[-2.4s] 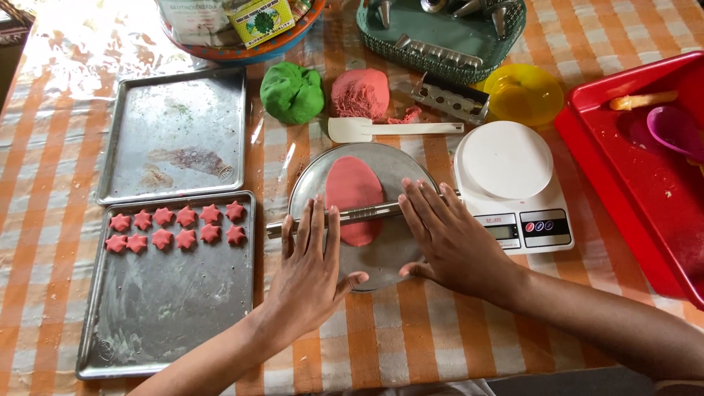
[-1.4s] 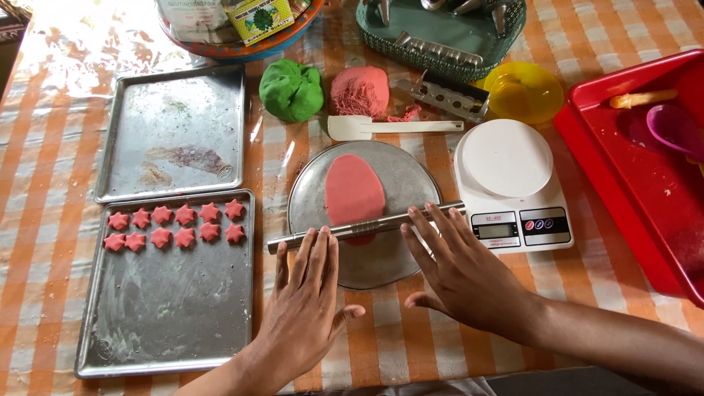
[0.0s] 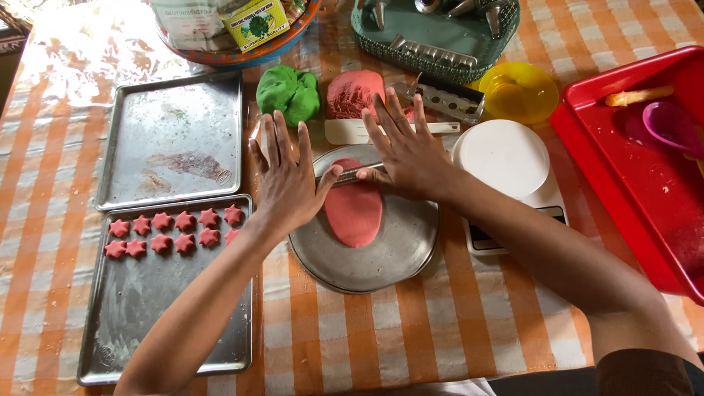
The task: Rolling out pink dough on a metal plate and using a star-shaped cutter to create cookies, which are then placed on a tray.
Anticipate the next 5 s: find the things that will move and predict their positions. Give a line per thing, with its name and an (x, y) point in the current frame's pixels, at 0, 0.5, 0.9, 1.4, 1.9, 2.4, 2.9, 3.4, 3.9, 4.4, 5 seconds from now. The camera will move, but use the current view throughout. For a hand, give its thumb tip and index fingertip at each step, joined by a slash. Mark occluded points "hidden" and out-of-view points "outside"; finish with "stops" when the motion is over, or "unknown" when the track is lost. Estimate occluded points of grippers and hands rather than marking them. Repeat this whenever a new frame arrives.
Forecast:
steel rolling pin: (354, 175) (352, 161) (351, 155) (351, 168) (354, 182) (356, 194) (358, 208) (361, 218) (360, 215) (356, 191) (352, 168)
left hand: (342, 164)/(303, 126) (332, 138)/(288, 91) (324, 119)/(283, 76) (342, 155)/(302, 112) (351, 192)/(310, 148) (360, 229)/(318, 177) (367, 261)/(325, 207) (369, 294)/(331, 225) (367, 288)/(329, 218) (356, 225)/(316, 176) (341, 164)/(298, 116)
right hand: (352, 177)/(365, 113) (350, 143)/(354, 80) (346, 123)/(356, 63) (349, 160)/(359, 92) (359, 204)/(370, 129) (372, 242)/(383, 167) (381, 272)/(389, 196) (394, 290)/(394, 213) (389, 282)/(393, 206) (370, 232)/(381, 160) (351, 171)/(363, 105)

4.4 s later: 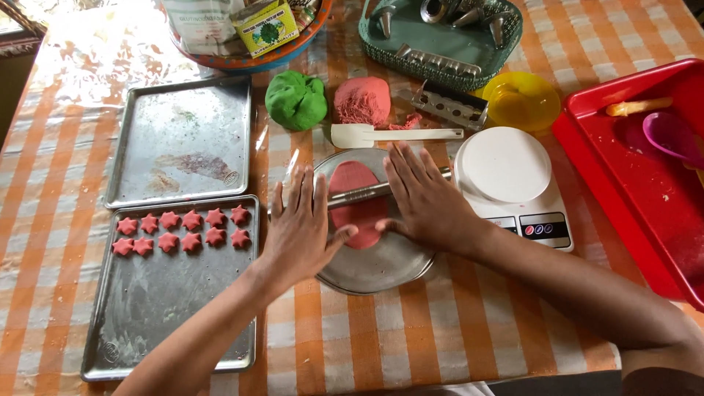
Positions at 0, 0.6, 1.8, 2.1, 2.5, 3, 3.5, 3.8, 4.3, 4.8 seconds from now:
steel rolling pin: (361, 194) (358, 171) (357, 171) (358, 184) (361, 195) (363, 208) (361, 209) (363, 216) (368, 227) (370, 235)
left hand: (361, 227)/(323, 178) (347, 167)/(306, 120) (353, 170)/(308, 122) (363, 209)/(318, 162) (366, 238)/(322, 183) (373, 270)/(328, 209) (358, 239)/(314, 187) (362, 254)/(317, 199) (365, 290)/(322, 222) (371, 317)/(326, 241)
right hand: (374, 234)/(386, 164) (356, 174)/(369, 110) (355, 172)/(371, 108) (369, 216)/(385, 145) (378, 249)/(391, 169) (387, 276)/(397, 197) (383, 242)/(396, 171) (388, 262)/(399, 187) (398, 287)/(405, 207) (403, 303)/(408, 224)

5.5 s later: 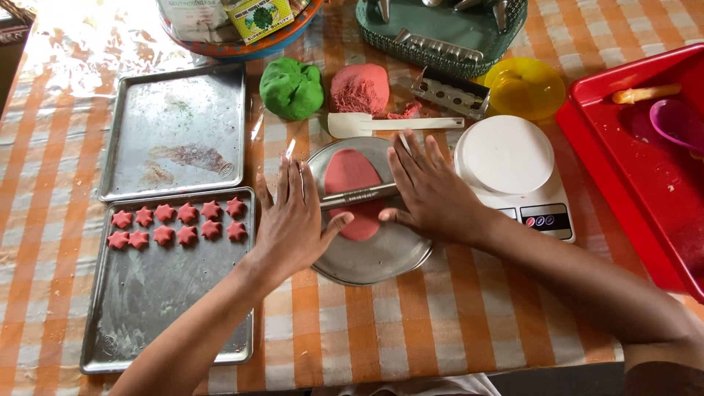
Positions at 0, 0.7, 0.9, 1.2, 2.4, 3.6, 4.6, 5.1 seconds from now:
steel rolling pin: (359, 196) (353, 174) (352, 169) (351, 161) (357, 178) (368, 226) (369, 236) (389, 175)
left hand: (354, 212)/(307, 169) (340, 157)/(295, 117) (337, 152)/(291, 106) (328, 133)/(286, 87) (349, 178)/(310, 133) (372, 318)/(331, 241) (383, 327)/(366, 269) (394, 319)/(373, 312)
right hand: (377, 221)/(390, 152) (359, 157)/(371, 99) (359, 146)/(368, 86) (357, 126)/(364, 68) (362, 179)/(372, 114) (400, 293)/(405, 216) (407, 234)/(381, 213) (415, 201)/(420, 182)

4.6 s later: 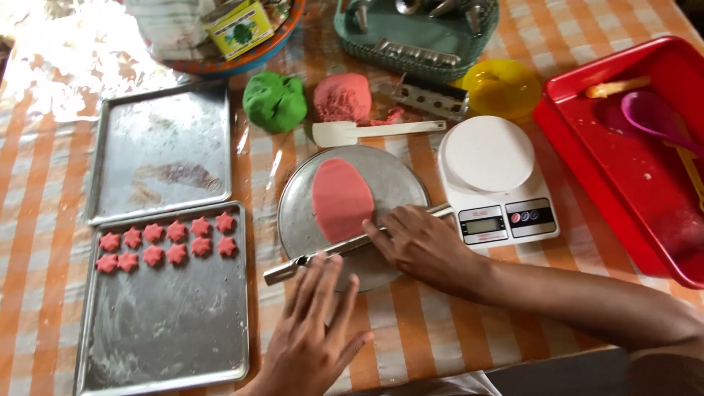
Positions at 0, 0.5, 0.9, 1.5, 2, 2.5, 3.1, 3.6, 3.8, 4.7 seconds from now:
steel rolling pin: (359, 242) (373, 181) (664, 135) hidden hidden hidden hidden hidden hidden hidden
metal cookie cutter with black handle: (431, 97) (431, 97) (431, 97) (431, 97) (430, 95) (365, 152) (345, 212) (339, 212) stops
left hand: (377, 332)/(356, 275) (389, 323)/(368, 318) (393, 325)/(369, 317) (392, 324)/(372, 314) (387, 305)/(376, 294) (382, 298)/(369, 261) (383, 308)/(375, 277) (380, 297)/(360, 310) (381, 299)/(363, 312) (379, 313)/(389, 312)
right hand: (396, 237)/(369, 219) (400, 204)/(405, 186) (645, 133)/(671, 151) (620, 171)/(624, 156) (439, 98)/(450, 81) (367, 162)/(370, 158) (343, 212)/(351, 221) (337, 211)/(348, 220) (337, 210)/(348, 220) (312, 184)/(325, 142)

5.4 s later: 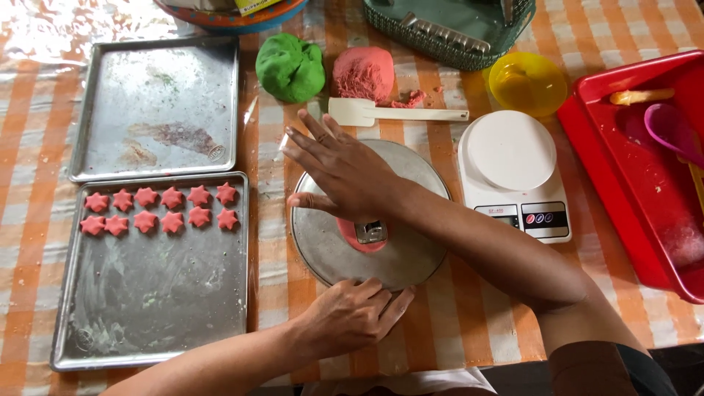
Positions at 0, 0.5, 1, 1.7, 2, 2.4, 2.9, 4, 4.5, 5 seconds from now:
right hand: (289, 205)/(283, 150) (290, 208)/(286, 153) (294, 203)/(290, 152) (293, 204)/(290, 153) (298, 205)/(290, 158) (295, 199)/(293, 157) (296, 200)/(288, 158) (298, 206)/(294, 163) stops

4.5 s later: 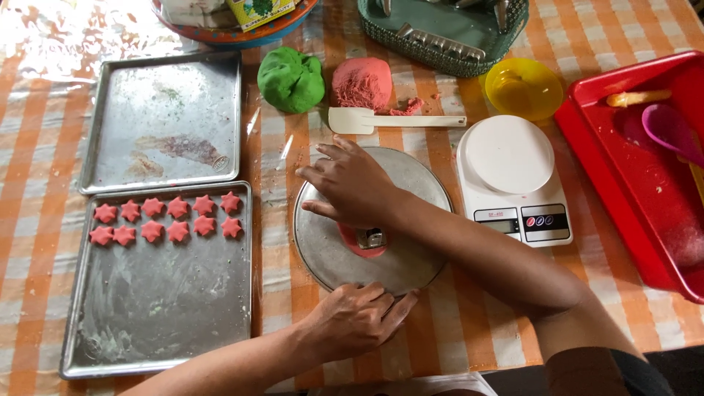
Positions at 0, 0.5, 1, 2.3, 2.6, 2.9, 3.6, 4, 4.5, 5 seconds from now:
left hand: (398, 303)/(415, 292) (390, 299)/(413, 292) (386, 297)/(414, 289) (387, 296)/(415, 289) (390, 297)/(415, 290) (391, 298)/(415, 290) (389, 299)/(414, 291) (390, 297)/(417, 290) (389, 300)/(420, 290) (390, 274)/(384, 238)
right hand: (302, 209)/(302, 172) (298, 208)/(297, 171) (301, 207)/(298, 172) (302, 213)/(297, 170) (302, 211)/(298, 173) (304, 211)/(302, 174) (305, 210)/(300, 173) (298, 204)/(301, 173) (297, 212)/(302, 175) (370, 156)/(370, 151)

